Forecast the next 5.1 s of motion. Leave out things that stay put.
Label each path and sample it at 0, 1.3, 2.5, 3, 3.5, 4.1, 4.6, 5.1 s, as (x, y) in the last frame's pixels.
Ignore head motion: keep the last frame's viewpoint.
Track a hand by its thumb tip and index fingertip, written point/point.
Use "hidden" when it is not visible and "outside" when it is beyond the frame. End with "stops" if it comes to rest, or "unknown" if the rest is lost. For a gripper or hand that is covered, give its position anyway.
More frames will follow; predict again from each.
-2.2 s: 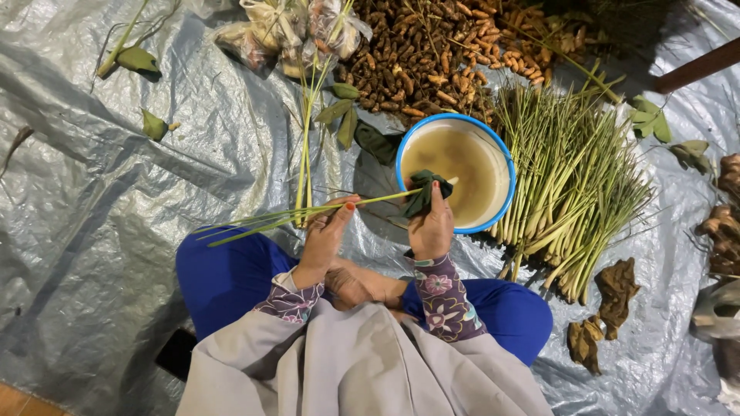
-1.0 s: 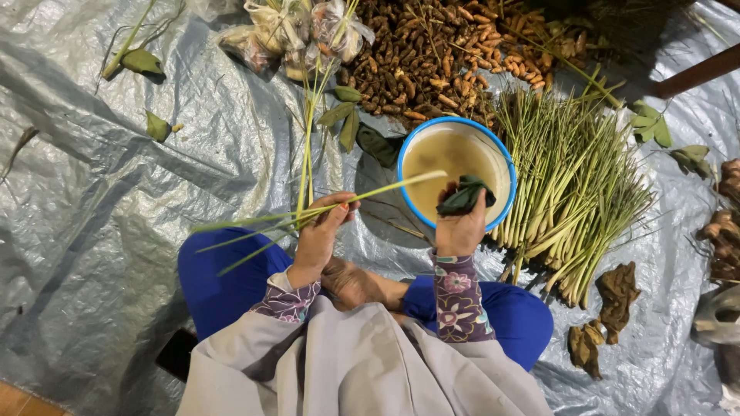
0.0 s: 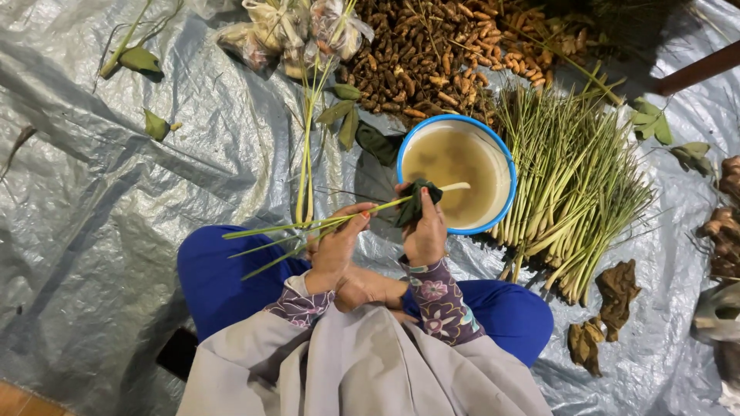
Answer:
dark green cloth: (417, 200) (413, 224) (391, 219) (406, 206) (405, 194) (402, 199) (404, 198) (422, 186)
thin lemongrass stalk: (353, 215) (314, 168) (408, 178) (420, 176) (414, 175) (416, 178) (420, 177) (428, 179)
left hand: (369, 213)/(372, 202) (328, 174)/(327, 163) (384, 228)/(372, 237) (388, 240)/(386, 256) (390, 240)/(383, 255) (386, 242)/(380, 249) (382, 239)/(378, 254) (379, 248)/(380, 255)
right hand: (424, 189)/(414, 184) (418, 210)/(418, 208) (391, 202)/(380, 190) (414, 182)/(391, 190) (412, 185)/(407, 192) (416, 191)/(396, 188) (419, 190)/(404, 199) (434, 179)/(415, 187)

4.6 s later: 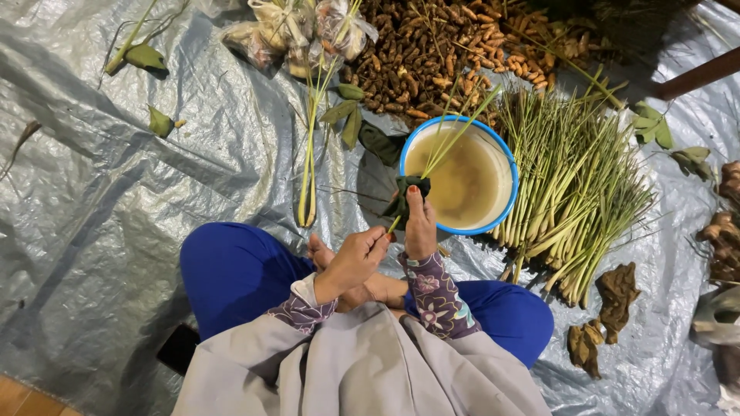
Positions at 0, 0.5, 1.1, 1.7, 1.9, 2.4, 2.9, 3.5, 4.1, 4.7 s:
dark green cloth: (407, 196) (425, 185) (445, 180) (464, 171) (474, 166) (494, 163) (522, 163) (389, 202) (374, 210) (376, 219)
thin lemongrass stalk: (424, 176) (432, 177) (435, 195) (437, 201) (432, 203) (422, 212) (419, 213) (336, 136) (338, 135) (339, 142)
left hand: (385, 237)/(381, 252) (382, 246)/(383, 253) (374, 259)/(379, 261) (369, 262)/(374, 266) (364, 265)/(368, 271) (359, 262)/(368, 266) (353, 266)/(358, 267) (358, 178)/(371, 175) stops
right hand: (422, 189)/(407, 197) (438, 178)/(419, 186) (459, 169)/(439, 172) (480, 157)/(460, 162) (491, 158)/(474, 161) (518, 150)/(490, 154) (548, 150)/(522, 151) (401, 192)/(406, 191) (368, 205)/(365, 215) (370, 219)/(370, 216)

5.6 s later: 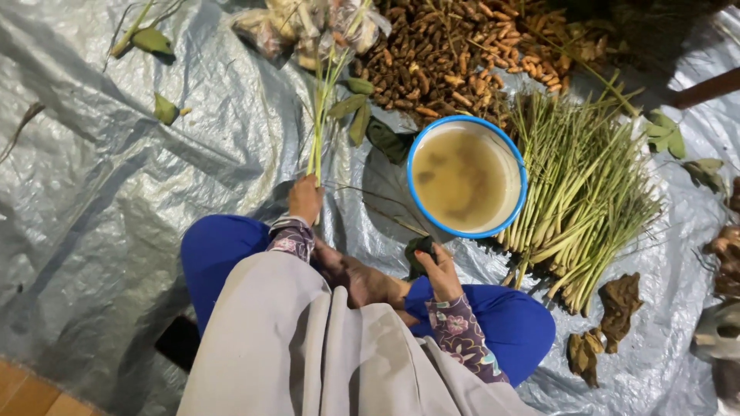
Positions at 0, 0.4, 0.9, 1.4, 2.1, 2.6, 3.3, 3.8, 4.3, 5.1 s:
dark green cloth: (420, 253) (464, 236) (540, 231) (541, 246) (517, 266) (425, 259) (401, 214) (404, 216) (409, 213) (396, 212)
thick lemongrass stalk: hidden hidden hidden hidden (588, 231) (457, 139) (417, 125) (437, 123) (430, 129) (426, 131)
left hand: (321, 188)/(317, 183) (315, 187)/(306, 186) (320, 195)/(316, 188) (334, 189)/(331, 186) (392, 217)/(398, 211) (431, 236)/(433, 228) (392, 220)/(402, 217) (392, 220)/(400, 214) (397, 217)/(405, 217) (391, 228)/(398, 228)
right hand: (416, 251)/(417, 243) (454, 239)/(460, 228) (534, 228)/(545, 241) (533, 239)/(539, 249) (515, 250)/(516, 255) (412, 257)/(417, 250) (408, 205)/(426, 193) (409, 201)/(405, 200) (414, 208)/(417, 193) (397, 212)/(399, 204)

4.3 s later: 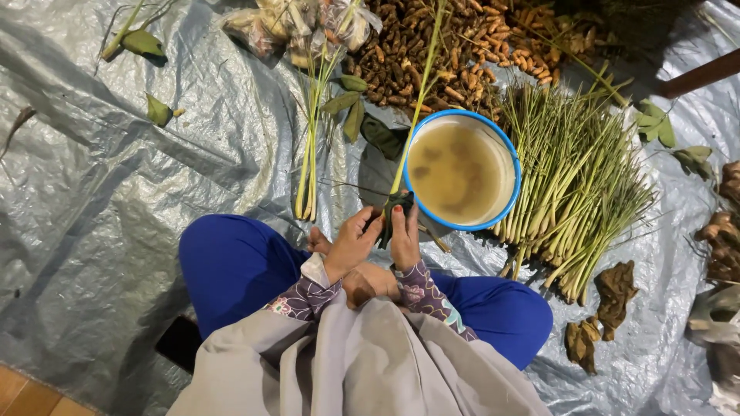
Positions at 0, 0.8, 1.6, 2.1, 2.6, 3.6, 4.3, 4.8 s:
dark green cloth: (395, 211) (383, 211) (415, 190) (390, 203) (412, 190) (399, 215) (402, 196) (419, 179)
thick lemongrass stalk: (413, 127) (410, 130) (441, 148) (421, 132) (436, 151) (406, 137) (426, 144) (434, 154)
left hand: (382, 217)/(390, 216) (378, 228)/(385, 228) (392, 246)/(394, 236) (388, 221)/(394, 221) (386, 243)/(388, 242) (377, 226)/(383, 224) (382, 247)/(389, 245) (380, 259)/(387, 256)
right hand: (400, 207)/(403, 191) (384, 211)/(385, 204) (419, 185)/(420, 182) (391, 206)/(393, 202) (411, 187)/(414, 183) (405, 213)/(397, 217) (403, 193)/(404, 190) (419, 174)/(422, 170)

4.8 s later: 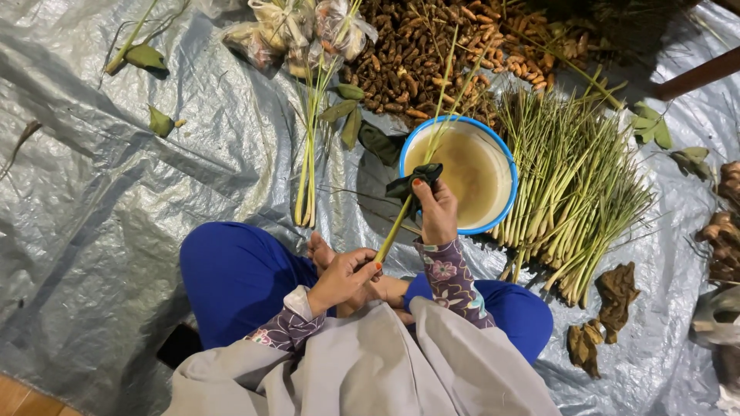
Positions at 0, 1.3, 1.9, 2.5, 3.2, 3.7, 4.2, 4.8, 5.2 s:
dark green cloth: (414, 184) (410, 186) (420, 178) (432, 170) (449, 160) (464, 148) (473, 142) (497, 138) (497, 170)
thick lemongrass stalk: (428, 159) (407, 196) (411, 196) (408, 201) (409, 200) (408, 200) (407, 201) (404, 206) (376, 178)
left hand: (377, 264)/(385, 261) (382, 241)/(387, 247) (380, 245)/(386, 247) (372, 247)/(380, 244) (360, 248)/(370, 247) (353, 248)/(364, 252) (354, 250)/(362, 247) (350, 253)/(358, 254) (356, 220)/(361, 224)
right hand: (414, 179)/(416, 175) (411, 180)/(415, 175) (424, 173)/(427, 169) (436, 161)/(440, 159) (456, 150)/(461, 148) (470, 138)/(474, 137) (479, 135)/(483, 134) (500, 127)/(505, 123) (531, 169)/(516, 154)

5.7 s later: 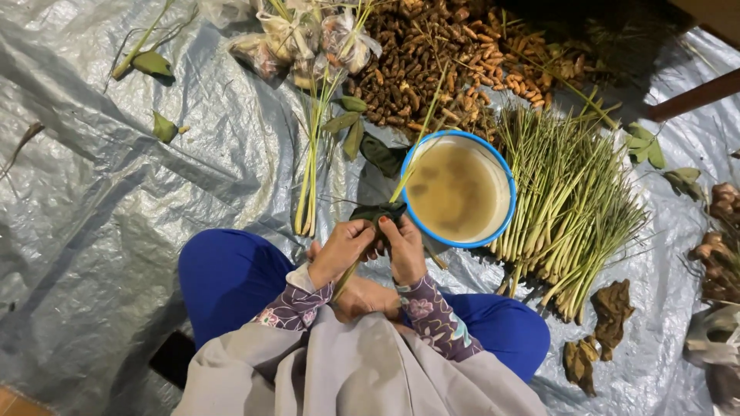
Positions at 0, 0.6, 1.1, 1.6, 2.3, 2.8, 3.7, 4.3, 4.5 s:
dark green cloth: (379, 217) (403, 206) (410, 202) (420, 198) (439, 189) (463, 175) (503, 161) (489, 203) (404, 223)
thick lemongrass stalk: (392, 201) (398, 215) (403, 214) (406, 218) (405, 224) (407, 222) (408, 221) (379, 188) (392, 195)
left hand: (378, 229)/(382, 235) (378, 244)/(382, 253) (376, 250)/(380, 260) (374, 257)/(379, 264) (367, 265)/(373, 271) (358, 265)/(367, 267) (356, 261)/(364, 263) (360, 222)/(364, 230) (381, 221)/(383, 226)
right hand: (401, 218)/(401, 213) (405, 202)/(407, 198) (415, 198)/(417, 195) (427, 191)/(428, 189) (444, 180)/(449, 178) (469, 164)/(473, 159) (511, 153)/(514, 150) (516, 207)/(504, 189) (410, 211)/(405, 204)

